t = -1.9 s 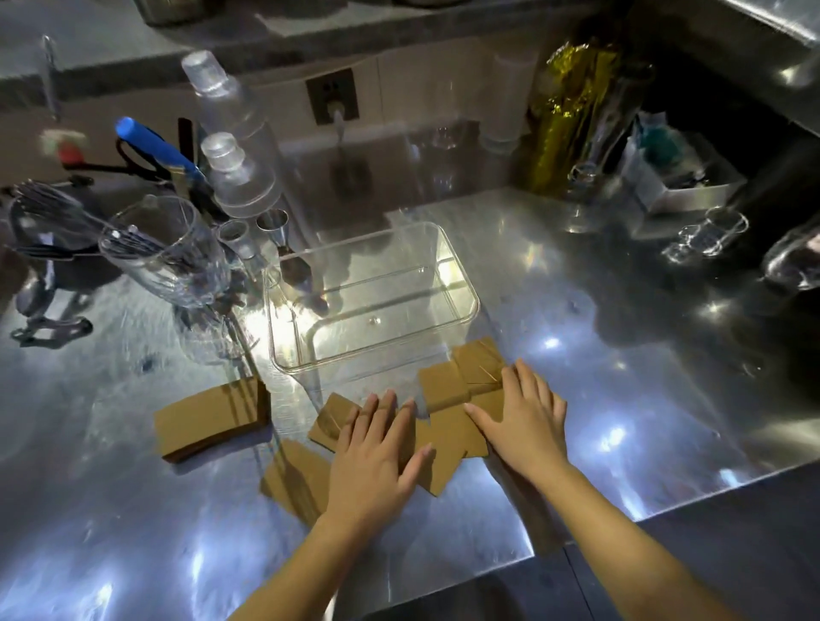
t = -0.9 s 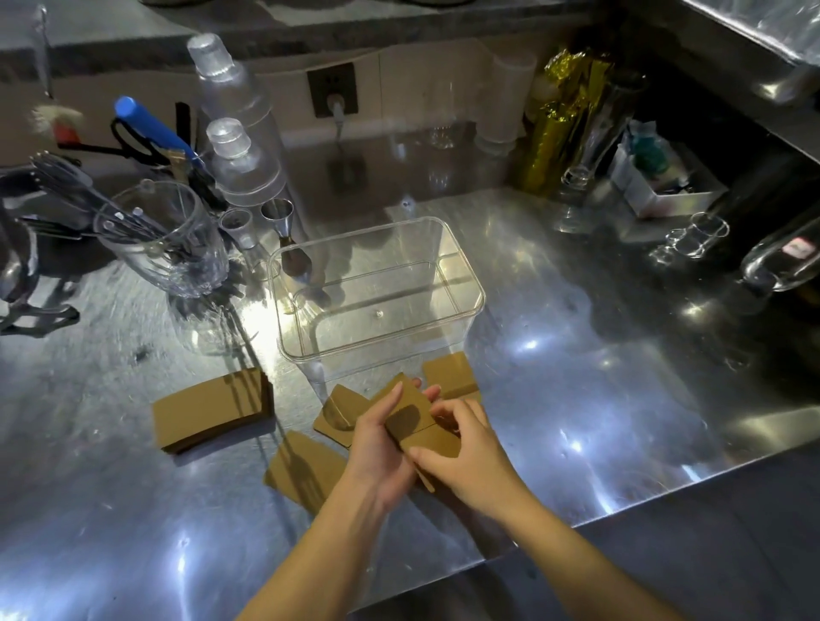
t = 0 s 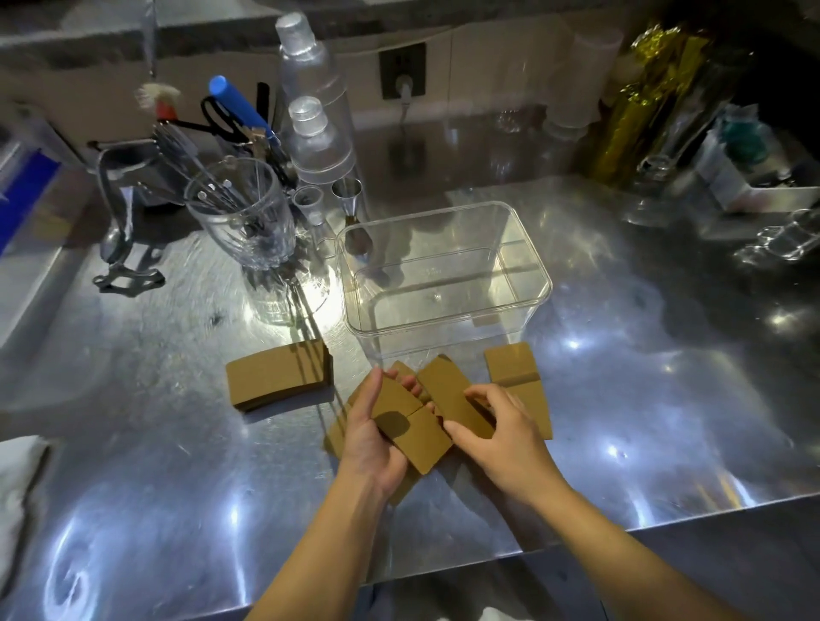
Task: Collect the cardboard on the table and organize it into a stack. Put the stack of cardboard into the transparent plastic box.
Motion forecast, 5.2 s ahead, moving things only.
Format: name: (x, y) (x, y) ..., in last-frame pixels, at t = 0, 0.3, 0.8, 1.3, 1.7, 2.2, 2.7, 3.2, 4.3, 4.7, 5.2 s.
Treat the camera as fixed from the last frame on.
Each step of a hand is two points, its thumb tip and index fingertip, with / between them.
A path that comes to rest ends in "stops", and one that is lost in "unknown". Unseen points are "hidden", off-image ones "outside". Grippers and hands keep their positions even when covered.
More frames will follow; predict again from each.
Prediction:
brown cardboard sleeve: (338, 438) (338, 438) (338, 438) (338, 438) (338, 438) (338, 438) (338, 438) (338, 438) (336, 420) (357, 402) (377, 406)
brown cardboard sleeve: (400, 374) (400, 374) (400, 374) (397, 386) (395, 394) (393, 403) (378, 397) (310, 436) hidden hidden hidden
brown cardboard sleeve: (519, 384) (519, 384) (511, 373) (488, 374) (413, 396) hidden hidden hidden hidden hidden hidden
brown cardboard sleeve: (455, 394) (407, 414) (421, 430) (432, 417) hidden hidden hidden hidden hidden hidden hidden
left hand: (386, 365)/(404, 369) (411, 377)/(418, 366) (414, 371)/(420, 375) (420, 354)/(435, 364) (414, 359)/(436, 364) (301, 370)/(311, 374) (316, 380)/(338, 382) (330, 389)/(339, 384) (338, 390)/(327, 364) (362, 387)/(353, 367) (338, 374)/(351, 383)
right hand: (444, 419)/(458, 388) (398, 442)/(407, 403) (485, 393)/(514, 374) (478, 397)/(496, 366) (409, 419)/(415, 383) (410, 432)/(428, 380) (401, 416)/(410, 386) (350, 445)/(347, 422) (341, 442)/(339, 407) (384, 419)/(386, 403) (398, 389)/(395, 380)

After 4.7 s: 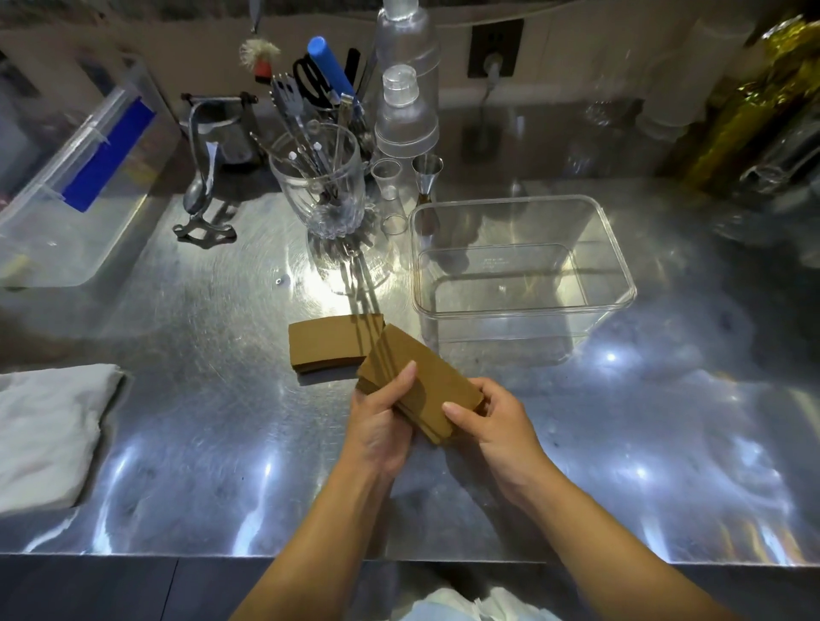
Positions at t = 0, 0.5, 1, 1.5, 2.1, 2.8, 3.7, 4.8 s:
stack of brown cardboard sleeves: (333, 342) (333, 342) (333, 342) (333, 342) (337, 337) (337, 343) (348, 354) (340, 344)
brown cardboard sleeve: (420, 382) (438, 389) (410, 383) (339, 337) hidden hidden hidden hidden
left hand: (424, 368)/(414, 346) (399, 351)/(409, 363) (371, 339)/(373, 347) (310, 321)/(293, 307) (322, 320)/(281, 319) (334, 362)/(309, 328) (353, 362)/(324, 343) (321, 370)/(282, 336)
right hand: (440, 403)/(444, 387) (458, 375)/(455, 366) (423, 382)/(433, 352) (367, 318)/(375, 290) (359, 317)/(384, 305) (352, 349)/(356, 311) (382, 311)/(377, 330) (388, 358)/(405, 325)

